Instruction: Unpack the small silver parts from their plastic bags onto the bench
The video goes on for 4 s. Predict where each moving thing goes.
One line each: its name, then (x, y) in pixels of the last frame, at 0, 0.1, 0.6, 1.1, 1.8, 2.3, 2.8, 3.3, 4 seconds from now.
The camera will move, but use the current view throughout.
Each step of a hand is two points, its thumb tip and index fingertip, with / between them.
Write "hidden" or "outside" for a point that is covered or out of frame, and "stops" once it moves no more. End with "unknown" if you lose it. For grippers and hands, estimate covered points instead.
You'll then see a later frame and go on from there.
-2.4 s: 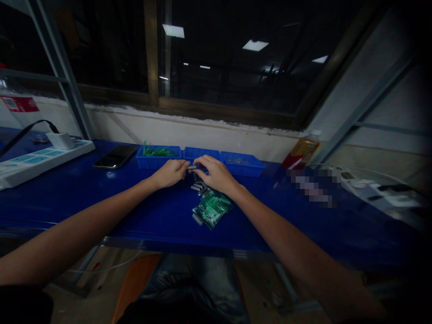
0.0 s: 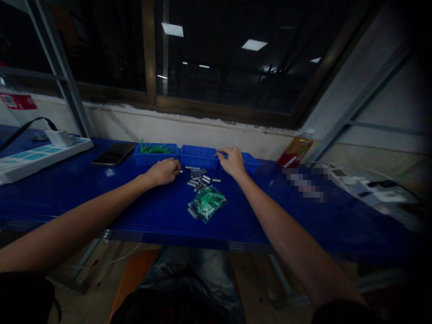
small silver cylinder: (180, 171) (183, 170) (187, 170) (189, 168) (189, 164) (190, 163) (191, 161) stops
left hand: (178, 171)/(180, 170) (181, 171)/(182, 170) (186, 172)/(188, 170) (187, 166)/(189, 170) (189, 160)/(189, 161) (189, 160)/(190, 160) (189, 161)/(190, 159) (189, 162)/(190, 157) (189, 162)/(191, 156)
right hand: (218, 153)/(217, 152) (219, 153)/(216, 152) (216, 154)/(217, 155) (204, 155)/(204, 156) (192, 167)/(191, 165) (191, 166)/(192, 162) (192, 163)/(192, 163) (193, 161)/(192, 162) (193, 160)/(192, 159)

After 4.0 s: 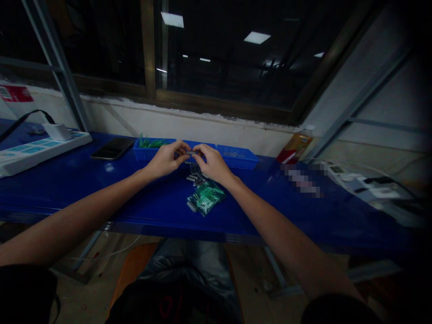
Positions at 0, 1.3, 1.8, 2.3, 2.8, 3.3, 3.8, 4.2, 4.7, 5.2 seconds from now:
small silver cylinder: (190, 153) (191, 153) (191, 153) (191, 152) (224, 148) hidden hidden hidden hidden hidden
left hand: (188, 156)/(190, 151) (190, 156)/(191, 149) (189, 153)/(189, 152) (189, 153)/(190, 152) (187, 170)/(193, 168) (193, 160)/(192, 161) (187, 154)/(188, 155) stops
right hand: (193, 155)/(191, 154) (193, 154)/(191, 156) (192, 157)/(191, 153) (193, 154)/(191, 154) (218, 148)/(220, 149) (212, 150)/(215, 152) (189, 165)/(189, 162) (193, 154)/(194, 160) (194, 154)/(193, 157) (194, 154)/(192, 155)

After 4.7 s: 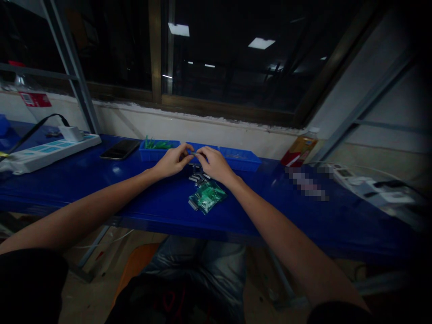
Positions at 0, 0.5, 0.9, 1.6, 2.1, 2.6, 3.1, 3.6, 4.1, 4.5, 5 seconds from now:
small silver cylinder: (194, 154) (194, 153) (196, 153) (222, 152) hidden hidden hidden hidden hidden hidden hidden
small silver cylinder: hidden hidden hidden hidden (189, 164) (192, 158) (195, 158) (193, 155) (194, 153) (211, 147) hidden
left hand: (193, 157)/(193, 152) (193, 155)/(193, 153) (192, 153)/(193, 153) (187, 168)/(189, 168) (188, 163)/(186, 165) (191, 156)/(189, 164) (194, 161)/(194, 157) (191, 154)/(190, 158) (192, 155)/(193, 153) (196, 167)/(196, 164) (191, 161)/(196, 158)
right hand: (196, 154)/(195, 157) (196, 155)/(194, 156) (195, 157)/(194, 152) (217, 151)/(218, 151) (208, 151)/(207, 151) (195, 160)/(195, 159) (198, 154)/(199, 161) (195, 161)/(194, 155) (195, 156)/(195, 155) (211, 148)/(213, 150) (210, 151)/(211, 151)

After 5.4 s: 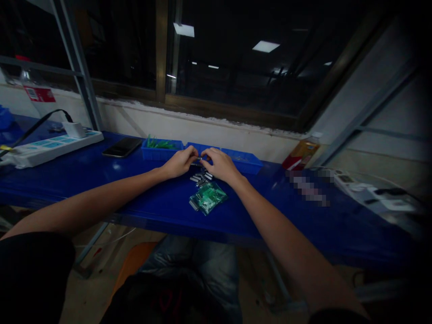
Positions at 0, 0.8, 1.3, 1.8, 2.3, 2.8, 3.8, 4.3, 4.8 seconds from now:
right hand: (202, 161)/(201, 158) (201, 156)/(199, 156) (198, 158)/(198, 153) (203, 152)/(203, 159) (201, 154)/(201, 159) (200, 157)/(199, 155) (200, 154)/(200, 157) (204, 152)/(202, 158) (201, 155)/(200, 156)

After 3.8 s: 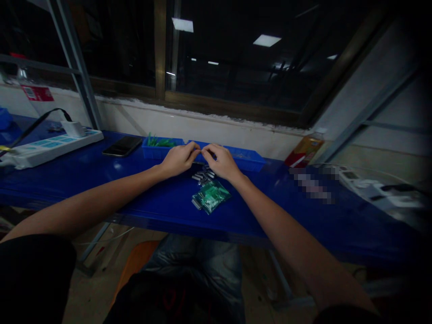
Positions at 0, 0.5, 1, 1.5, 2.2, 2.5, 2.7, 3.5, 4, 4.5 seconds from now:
small silver cylinder: (201, 150) (204, 151) (201, 150) (203, 150) (207, 149) (226, 148) (225, 149) hidden hidden hidden
small silver cylinder: hidden hidden hidden hidden hidden (192, 163) (191, 165) (199, 160) (202, 157) (201, 155)
left hand: (199, 151)/(199, 151) (200, 155)/(202, 148) (199, 151)/(199, 152) (199, 150)/(199, 152) (200, 155)/(200, 154) (193, 166)/(193, 162) (193, 166)/(190, 163) (196, 158)/(195, 162) (199, 160)/(202, 153) (199, 155)/(196, 160)
right hand: (202, 152)/(201, 155) (205, 150)/(204, 156) (202, 153)/(201, 154) (203, 154)/(202, 150) (210, 149)/(209, 152) (224, 150)/(222, 148) (223, 150)/(222, 149) (199, 165)/(198, 157) (203, 152)/(204, 161) (203, 153)/(203, 158)

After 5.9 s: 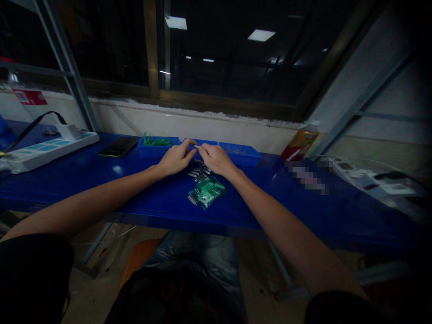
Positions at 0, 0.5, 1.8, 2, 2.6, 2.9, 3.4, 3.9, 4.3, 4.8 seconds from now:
small silver cylinder: (196, 146) (219, 147) hidden hidden hidden hidden hidden hidden hidden hidden
left hand: (196, 150)/(196, 147) (194, 166)/(197, 165) (193, 152)/(194, 148) (195, 155)/(197, 149) (195, 151)/(196, 148) (196, 151)/(195, 150) (197, 151)/(197, 146) (194, 147)/(192, 152) (195, 149)/(197, 145) (193, 146)/(192, 152)
right hand: (199, 147)/(199, 155) (215, 147)/(216, 149) (199, 156)/(197, 154) (198, 151)/(199, 156) (199, 149)/(199, 155) (199, 149)/(199, 154) (199, 148)/(199, 154) (198, 152)/(196, 148) (199, 146)/(199, 151) (198, 151)/(197, 150)

